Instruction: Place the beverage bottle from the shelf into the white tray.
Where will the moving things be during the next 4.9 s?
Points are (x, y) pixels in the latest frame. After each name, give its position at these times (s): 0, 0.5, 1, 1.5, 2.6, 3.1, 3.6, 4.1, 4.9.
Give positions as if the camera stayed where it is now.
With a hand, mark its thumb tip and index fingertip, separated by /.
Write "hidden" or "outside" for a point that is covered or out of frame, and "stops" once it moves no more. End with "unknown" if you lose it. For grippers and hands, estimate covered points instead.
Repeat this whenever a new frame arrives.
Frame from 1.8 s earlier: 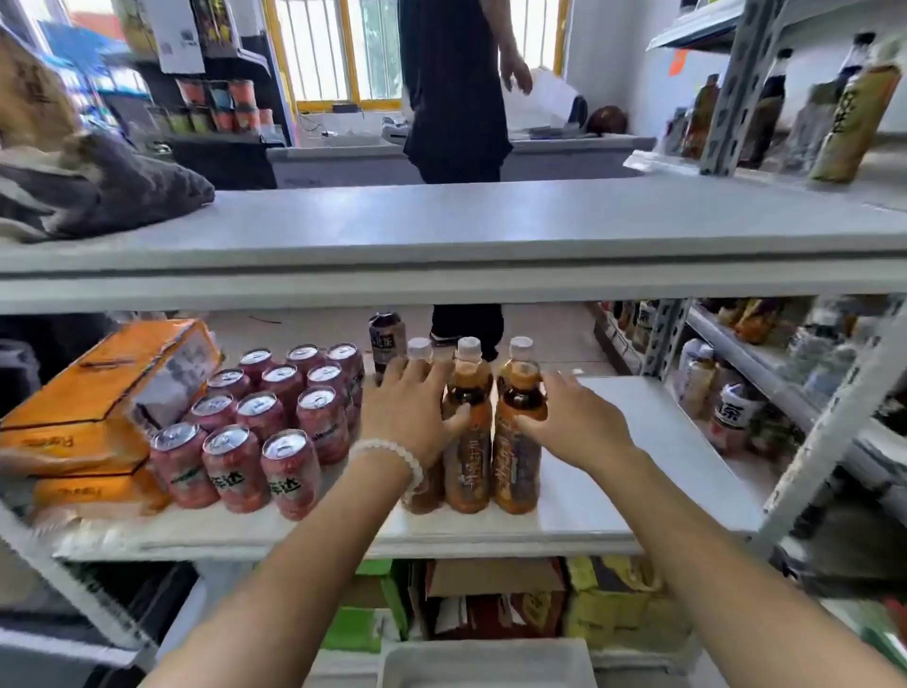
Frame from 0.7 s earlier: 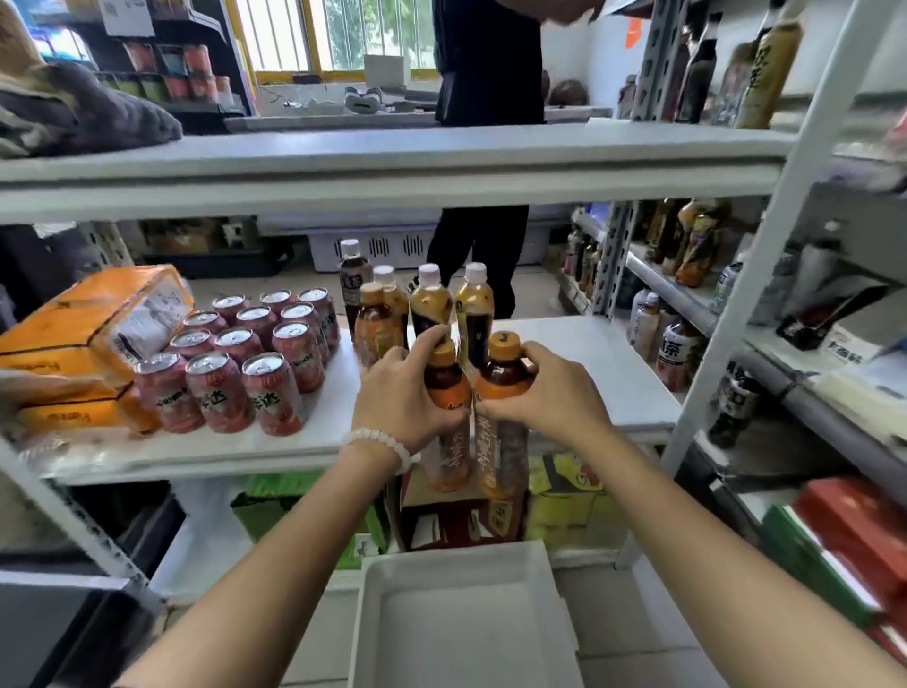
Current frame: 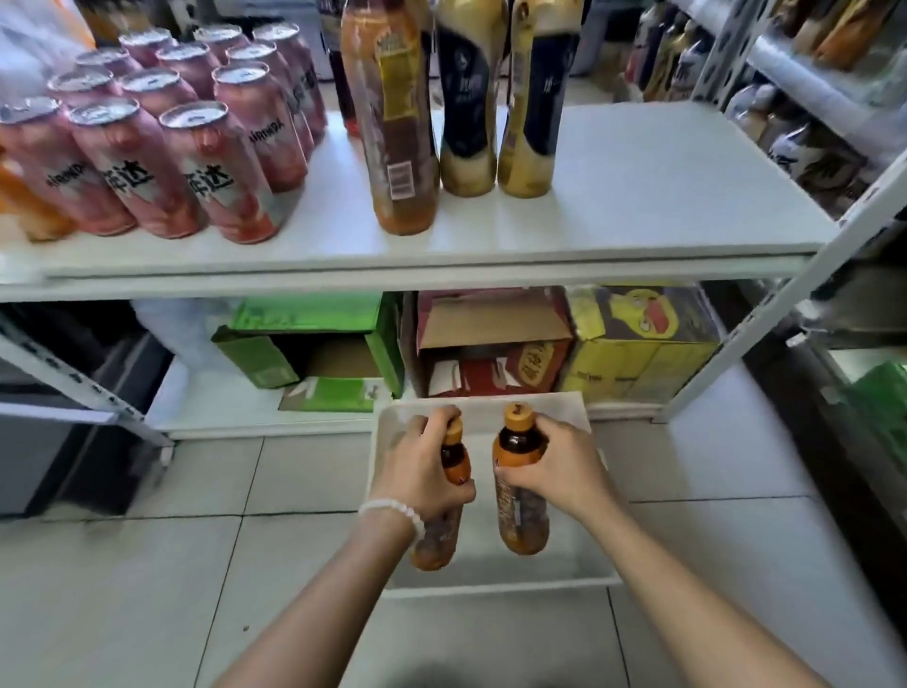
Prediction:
orange-capped iced tea bottle: (442, 496) (432, 508) (432, 511) (426, 508) hidden (421, 494) stops
orange-capped iced tea bottle: (520, 482) (484, 497) (469, 504) (464, 500) hidden (460, 501) stops
orange-capped iced tea bottle: (393, 106) (393, 106) (393, 106) (393, 106) (393, 106) (402, 67) (518, 151) (543, 487) (503, 492)
yellow bottle with dark label and white cap: (539, 85) (539, 85) (539, 85) (539, 85) (539, 85) (539, 88) (641, 196) (616, 480) (547, 503)
left hand: (472, 478)/(457, 405) (451, 476)/(427, 410) (441, 468)/(423, 441) (437, 459)/(428, 439) (426, 2)/outside (419, 60)/outside (549, 137)/outside (565, 469)/(547, 360) (515, 460)/(482, 419)
right hand: (491, 474)/(508, 440) (463, 477)/(472, 458) (452, 470)/(466, 458) (460, 460)/(471, 459) outside (526, 34)/outside (635, 141)/outside (593, 455)/(644, 351) (520, 459)/(538, 413)

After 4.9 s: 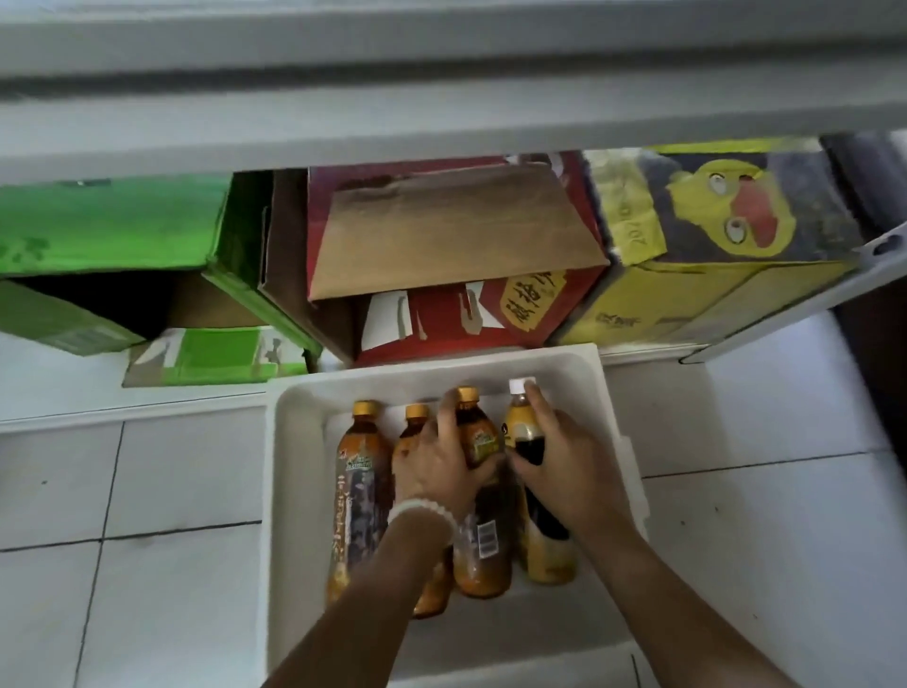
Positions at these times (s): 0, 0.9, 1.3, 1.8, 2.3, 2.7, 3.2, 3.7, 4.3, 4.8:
yellow bottle with dark label and white cap: (540, 485) (546, 504) (564, 561) stops
yellow bottle with dark label and white cap: hidden hidden hidden hidden hidden hidden hidden (433, 638) (467, 401) (467, 401)
yellow bottle with dark label and white cap: hidden hidden hidden hidden hidden hidden hidden (569, 569) (526, 490) (530, 491)
left hand: (498, 448)/(447, 385) (457, 439)/(431, 392) (250, 39)/outside unknown
right hand: (505, 445)/(532, 373) (525, 428)/(536, 384) (604, 80)/(599, 37) unknown

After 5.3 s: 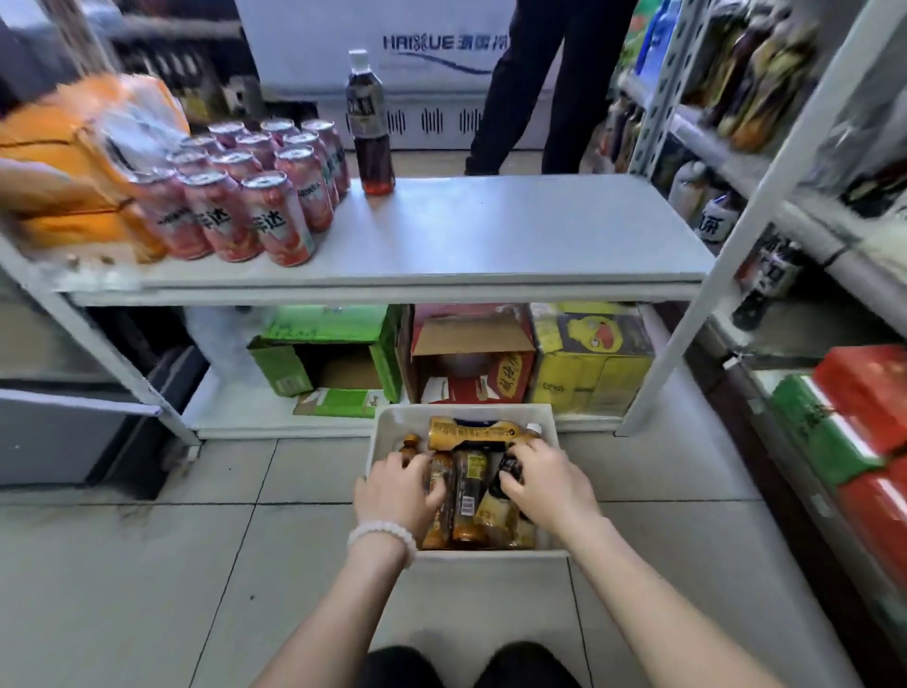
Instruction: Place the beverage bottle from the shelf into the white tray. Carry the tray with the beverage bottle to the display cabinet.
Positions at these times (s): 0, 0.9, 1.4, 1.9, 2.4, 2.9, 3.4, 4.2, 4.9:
orange-capped iced tea bottle: (407, 461) (407, 461) (407, 461) (407, 461) (407, 461) (311, 552) outside hidden hidden
orange-capped iced tea bottle: (438, 496) (438, 496) (438, 496) (438, 496) (438, 496) (369, 588) outside hidden hidden
orange-capped iced tea bottle: (471, 492) (471, 492) (471, 492) (471, 492) (471, 492) (428, 566) (107, 409) hidden hidden
yellow bottle with dark label and white cap: (512, 475) (512, 475) (512, 475) (512, 475) (512, 475) (504, 552) (318, 150) hidden hidden
yellow bottle with dark label and white cap: (479, 434) (479, 434) (479, 434) (479, 434) (479, 434) (425, 467) (67, 198) hidden hidden
yellow bottle with dark label and white cap: (505, 489) (505, 489) (505, 489) (505, 489) (505, 489) (499, 545) (307, 293) hidden hidden
white plastic tray: (465, 482) (465, 482) (465, 482) (465, 482) (463, 478) (415, 547) (3, 340) hidden hidden
left hand: (441, 475)/(430, 458) (395, 504)/(384, 470) (443, 428)/(429, 423) (407, 469)/(391, 453) (385, 469)/(364, 460) (255, 525)/(241, 520) unknown
right hand: (500, 464)/(507, 449) (544, 540)/(545, 506) (577, 440)/(578, 440) (538, 477)/(547, 459) (553, 464)/(564, 453) (549, 481)/(559, 463) (400, 166)/(407, 167) unknown

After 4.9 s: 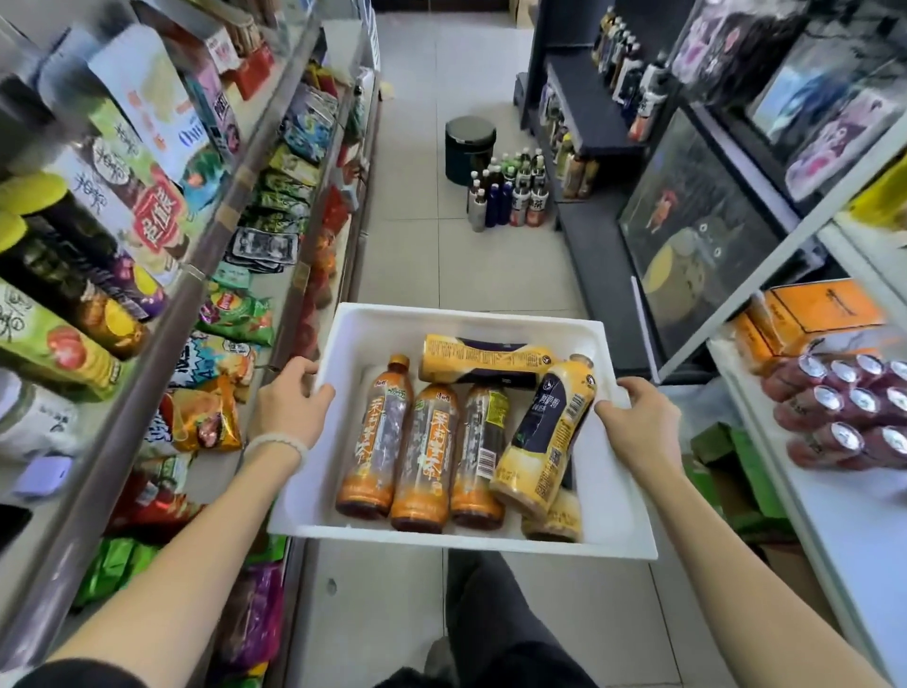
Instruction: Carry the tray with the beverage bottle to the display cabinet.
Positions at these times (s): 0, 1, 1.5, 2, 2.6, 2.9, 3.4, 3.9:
orange-capped iced tea bottle: (377, 440) (344, 194) (348, 132) (369, 74) (371, 28) (373, 14) outside outside
orange-capped iced tea bottle: (428, 451) (375, 190) (374, 128) (391, 71) (390, 26) (390, 11) outside outside
orange-capped iced tea bottle: (482, 448) (404, 171) (397, 111) (411, 52) (406, 9) outside outside outside
yellow bottle with dark label and white cap: (554, 499) (440, 176) (425, 113) (435, 52) (426, 7) outside outside outside
yellow bottle with dark label and white cap: (489, 363) (407, 124) (403, 76) (415, 26) outside outside outside outside
yellow bottle with dark label and white cap: (547, 434) (436, 143) (425, 88) (435, 31) outside outside outside outside
white plastic tray: (468, 431) (396, 162) (391, 104) (406, 49) (402, 7) outside outside outside
left hand: (323, 384)/(316, 376) (308, 137)/(304, 137) (321, 80)/(317, 81) (346, 33)/(342, 32) outside outside outside outside
right hand: (605, 399)/(617, 378) (476, 135)/(488, 133) (459, 84)/(469, 86) (463, 31)/(472, 33) outside outside outside outside

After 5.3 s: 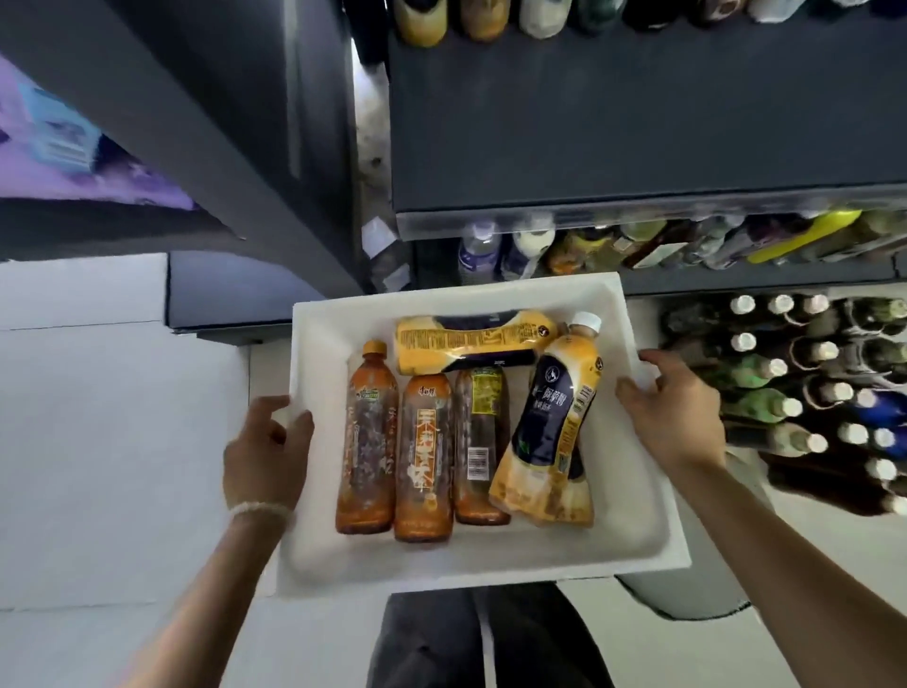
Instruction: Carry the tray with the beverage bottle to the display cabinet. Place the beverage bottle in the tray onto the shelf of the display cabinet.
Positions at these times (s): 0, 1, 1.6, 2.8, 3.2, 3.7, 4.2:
orange-capped iced tea bottle: (368, 440) (399, 404) stops
orange-capped iced tea bottle: (425, 450) (430, 413) stops
orange-capped iced tea bottle: (482, 437) (459, 406) stops
yellow bottle with dark label and white cap: (567, 485) (509, 434) stops
yellow bottle with dark label and white cap: (476, 340) (455, 360) stops
yellow bottle with dark label and white cap: (550, 418) (498, 409) stops
white plastic tray: (471, 437) (454, 406) stops
left hand: (303, 410)/(289, 399) (374, 417)/(361, 399) (492, 660)/(437, 583) outside (245, 610)/(239, 573) (383, 439)/(352, 440) (474, 476)/(442, 475)
right hand: (623, 377)/(640, 351) (512, 398)/(520, 370) outside/(660, 552) unknown

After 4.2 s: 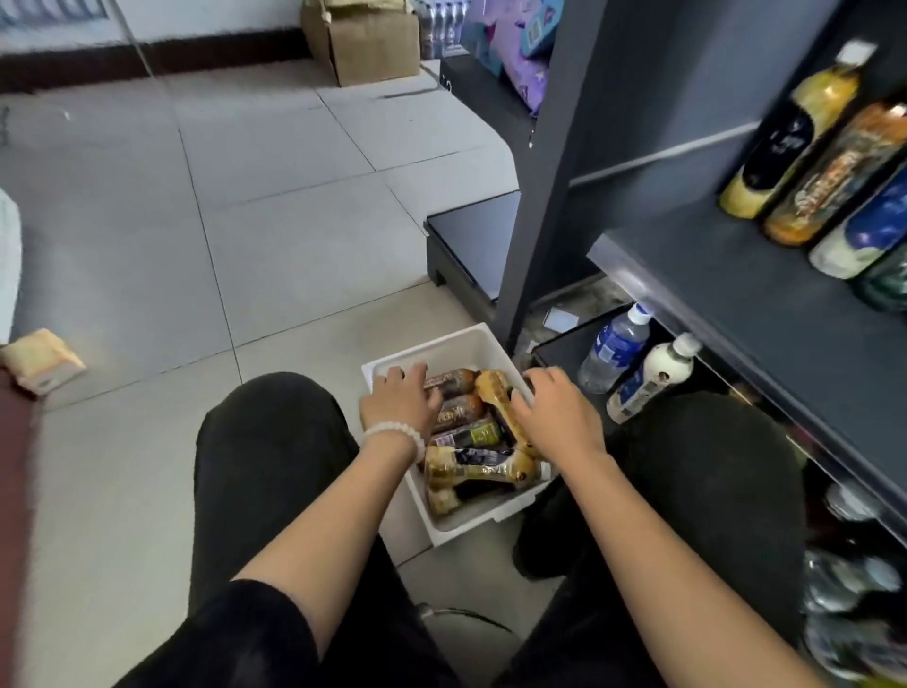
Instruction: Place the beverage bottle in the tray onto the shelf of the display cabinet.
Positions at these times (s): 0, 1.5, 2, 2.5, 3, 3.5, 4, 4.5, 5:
yellow bottle with dark label and white cap: (505, 409) (505, 409) (500, 401) (505, 404) (537, 372) (644, 266) (808, 183) (791, 155) (793, 149)
yellow bottle with dark label and white cap: (482, 464) (482, 464) (484, 466) (488, 464) (463, 397) (521, 286) (680, 154) (707, 153) (696, 155)
left hand: (434, 382)/(421, 364) (468, 441)/(455, 454) (493, 472)/(481, 454) (485, 482)/(490, 447) (465, 424)/(462, 379) (548, 311)/(532, 252) (716, 170)/(679, 137) (739, 168)/(706, 140) (727, 175)/(694, 138)
right hand: (513, 382)/(523, 373) (500, 420)/(520, 408) (490, 430)/(518, 411) (500, 434)/(523, 431) (529, 381)/(556, 385) (647, 287)/(672, 239) (818, 172)/(832, 131) (782, 124)/(805, 92) (818, 98)/(833, 82)

